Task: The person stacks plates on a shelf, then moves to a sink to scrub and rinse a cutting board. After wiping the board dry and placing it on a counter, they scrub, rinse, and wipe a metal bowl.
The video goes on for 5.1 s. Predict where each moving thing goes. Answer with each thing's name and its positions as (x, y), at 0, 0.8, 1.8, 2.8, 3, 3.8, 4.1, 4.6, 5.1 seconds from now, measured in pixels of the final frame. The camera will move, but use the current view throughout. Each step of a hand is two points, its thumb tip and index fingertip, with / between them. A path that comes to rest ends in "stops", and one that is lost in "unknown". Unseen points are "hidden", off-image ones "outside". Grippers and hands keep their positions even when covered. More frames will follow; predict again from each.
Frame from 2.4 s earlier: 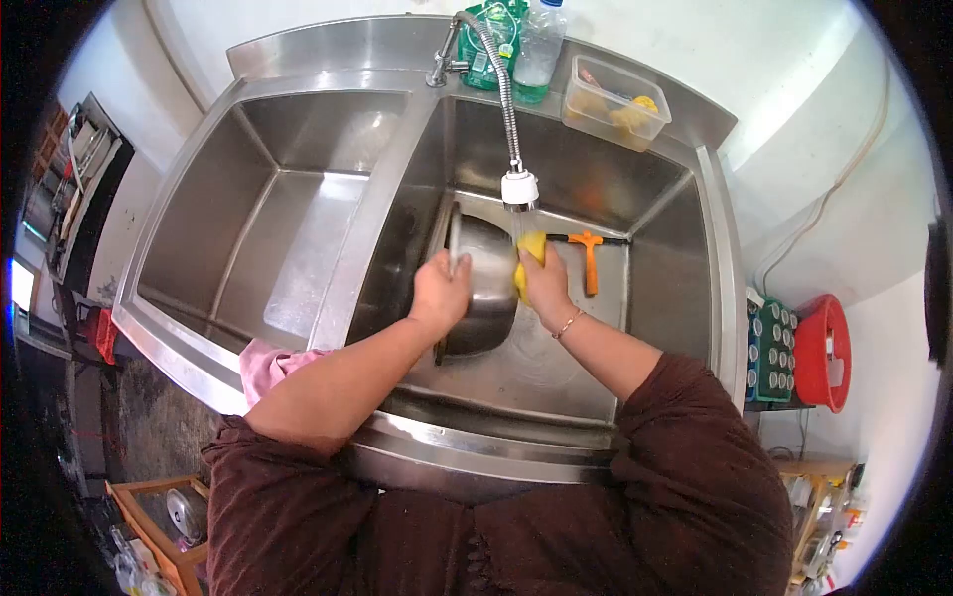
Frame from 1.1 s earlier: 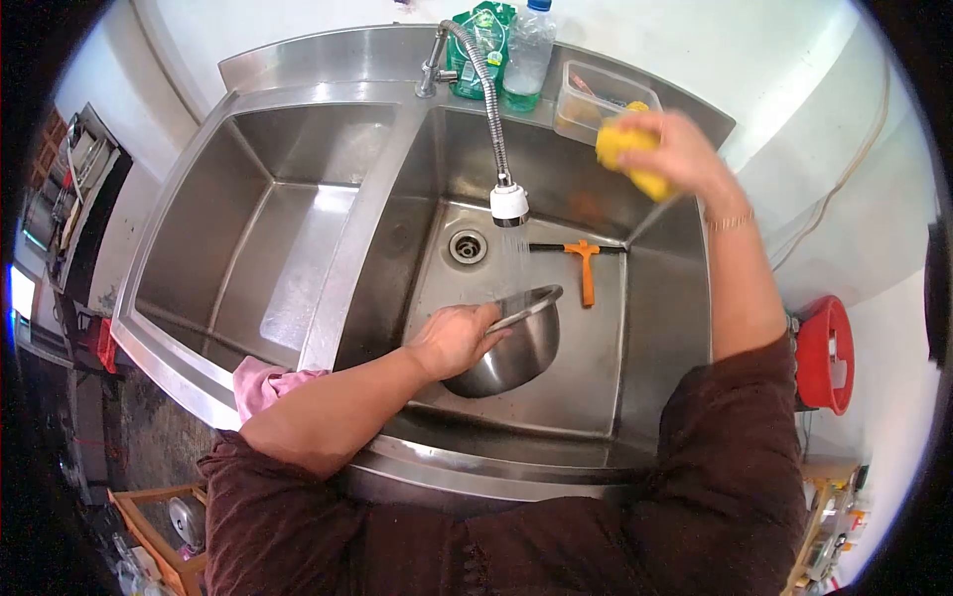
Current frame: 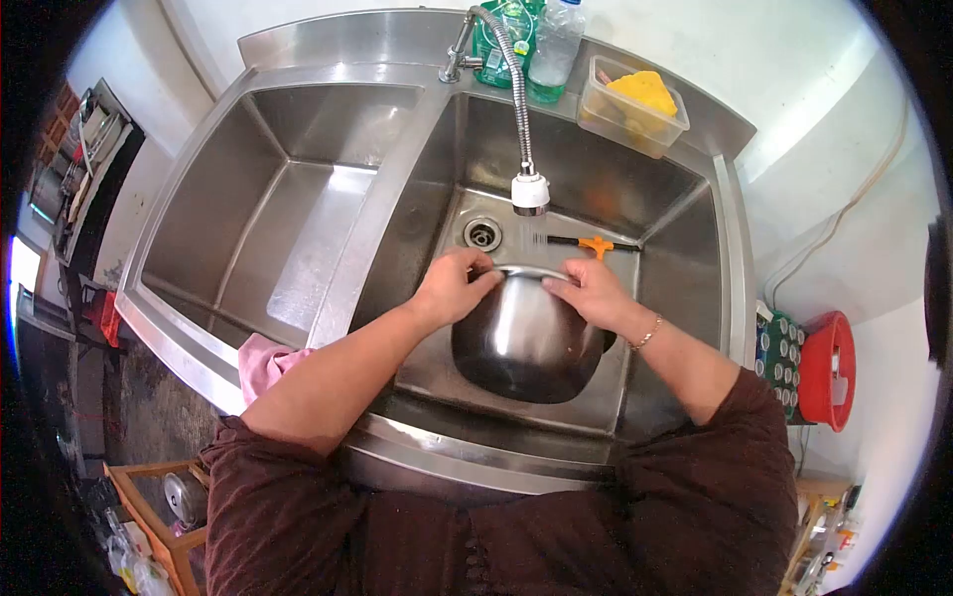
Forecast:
stainless steel bowl: (527, 334) (507, 264) (522, 282) (520, 314) (518, 310) (495, 260) (510, 257) (526, 332) (518, 296)
left hand: (496, 276)/(489, 266) (471, 249)/(440, 244) (455, 255)/(447, 269) (484, 253)/(458, 269) (468, 250)/(458, 276) (441, 244)/(461, 251) (478, 267)/(492, 263) (491, 318)/(510, 303) (507, 342)/(505, 327)
right hand: (545, 280)/(559, 290) (560, 212)/(558, 227) (574, 245)/(556, 258) (504, 233)/(507, 218) (507, 227)/(512, 219) (546, 223)/(538, 229) (551, 218)/(542, 229) (577, 232)/(569, 259) (590, 275)/(588, 269)

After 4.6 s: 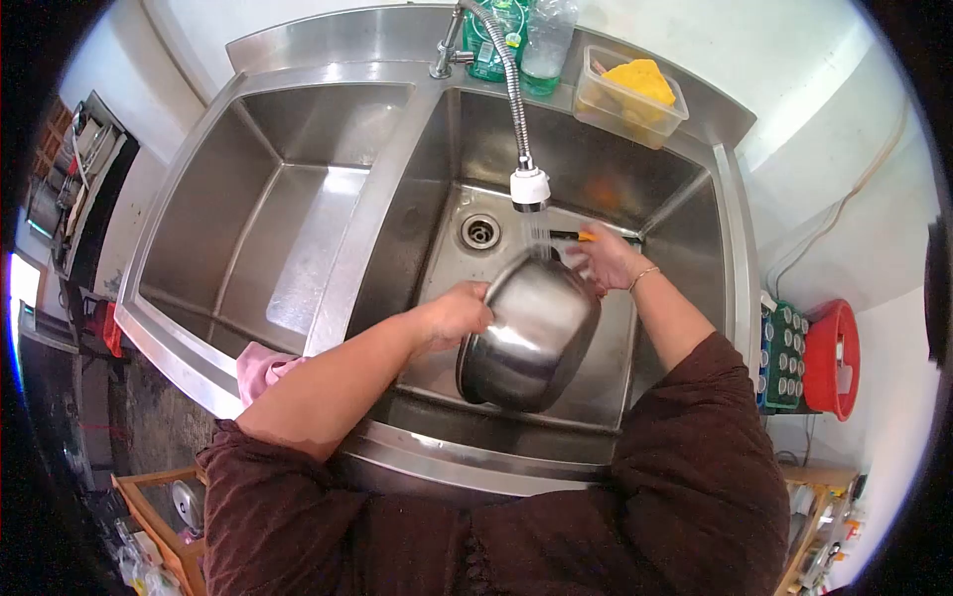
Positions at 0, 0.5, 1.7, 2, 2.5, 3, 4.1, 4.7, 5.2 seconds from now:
stainless steel bowl: (529, 331) (519, 294) (518, 331) (514, 326) (525, 286) (515, 275) (510, 311) (516, 309) (505, 284)
left hand: (493, 318)/(512, 302) (510, 343)/(507, 327) (464, 238)/(478, 284) (466, 238)/(478, 277) (465, 228)/(464, 261) (464, 258)/(457, 261) (477, 262)/(461, 274) (455, 234)/(454, 263) (460, 253)/(446, 261)
right hand: (578, 227)/(571, 254) (593, 270)/(590, 264) (511, 226)/(511, 235) (509, 229)/(509, 235) (486, 229)/(469, 250) (500, 317)/(502, 313) (474, 248)/(467, 255) (474, 255)/(481, 242) (542, 277)/(546, 279)

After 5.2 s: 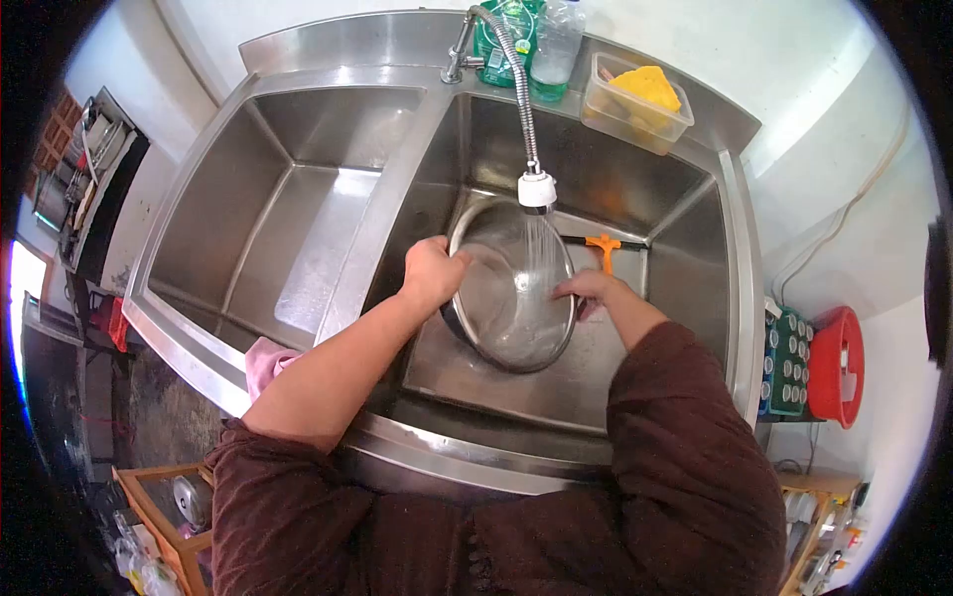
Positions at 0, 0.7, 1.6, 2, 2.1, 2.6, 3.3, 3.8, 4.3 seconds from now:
stainless steel bowl: (511, 286) (566, 335) (526, 284) (510, 322) (512, 319) (464, 318) (436, 329) (435, 339) (434, 338)
chrome faucet handle: (475, 61) (475, 61) (475, 61) (475, 61) (475, 61) (476, 65) (480, 69) (474, 67) (496, 69)
left hand: (467, 255)/(453, 263) (505, 335)/(495, 336) (449, 227)/(462, 210) (450, 225)/(464, 200) (454, 227)/(468, 202) (452, 240)/(461, 212) (464, 253)/(474, 233) stops
right hand: (548, 280)/(552, 282) (637, 319)/(634, 315) (599, 457)/(616, 462) (551, 179)/(559, 167) (469, 61)/(475, 71) (470, 76)/(475, 83) (484, 51)/(479, 60) (473, 48)/(470, 58) (494, 59)/(490, 65)

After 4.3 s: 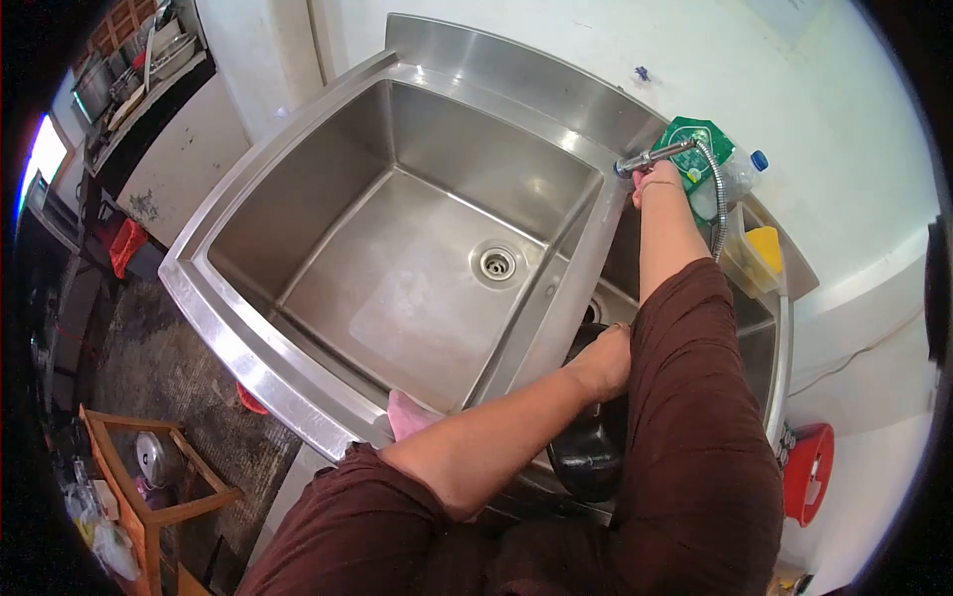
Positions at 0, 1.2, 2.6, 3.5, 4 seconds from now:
stainless steel bowl: (590, 425) (590, 424) (751, 417) (795, 429) (828, 482)
chrome faucet handle: (645, 168) (649, 168) (661, 187) stops
left hand: (641, 359)/(643, 341) (627, 360)/(635, 352) (705, 339)/(696, 345) (702, 284)/(699, 315) (877, 397)/(855, 383)
right hand: (645, 157)/(640, 161) (653, 156)/(646, 160) (724, 495)/(788, 458) (784, 506)/(813, 496) (788, 508)/(792, 497)

